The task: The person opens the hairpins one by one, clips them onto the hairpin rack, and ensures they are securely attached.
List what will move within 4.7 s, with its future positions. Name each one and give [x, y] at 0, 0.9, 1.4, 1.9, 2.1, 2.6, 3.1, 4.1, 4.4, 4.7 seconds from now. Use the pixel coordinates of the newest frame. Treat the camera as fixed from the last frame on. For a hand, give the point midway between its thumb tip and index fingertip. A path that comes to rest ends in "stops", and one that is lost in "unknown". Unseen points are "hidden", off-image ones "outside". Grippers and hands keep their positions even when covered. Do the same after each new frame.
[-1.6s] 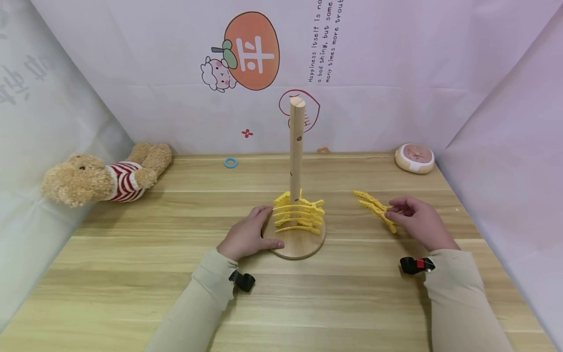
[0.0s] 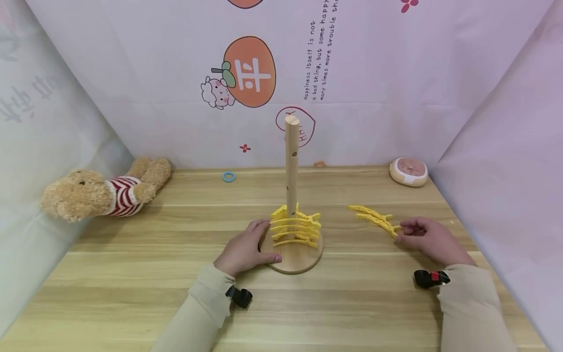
yellow hairpin: [380, 222] [385, 206] [364, 199] [338, 201] [330, 204] [320, 208] [310, 210] [296, 209] stops
right hand: [401, 232] [405, 211] [385, 210] [365, 215] [358, 219] [346, 222] [336, 223] [320, 215] [322, 211] [325, 210]

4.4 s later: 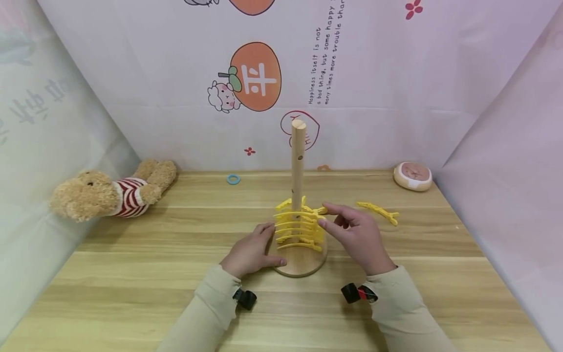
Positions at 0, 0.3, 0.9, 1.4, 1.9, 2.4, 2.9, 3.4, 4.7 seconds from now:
yellow hairpin: [378, 209] [378, 209] [378, 209] [378, 209] [378, 209] [381, 210] [383, 210] [384, 194] [360, 188]
right hand: [326, 215] [329, 214] [362, 206] [379, 207] [403, 209] [394, 219] [399, 212] [404, 198] [381, 200]

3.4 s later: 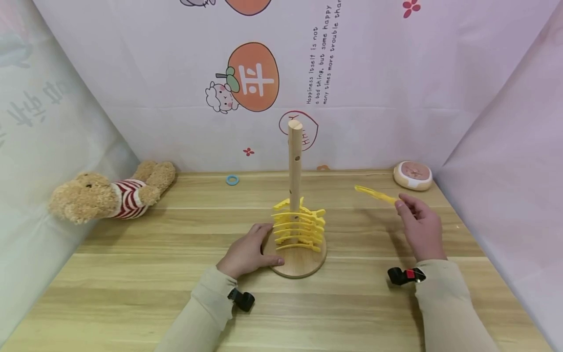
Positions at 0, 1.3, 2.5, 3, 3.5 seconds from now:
yellow hairpin: [377, 195] [351, 186] [312, 205] [300, 206] [299, 206]
right hand: [404, 198] [380, 200] [336, 210] [323, 215] [327, 209]

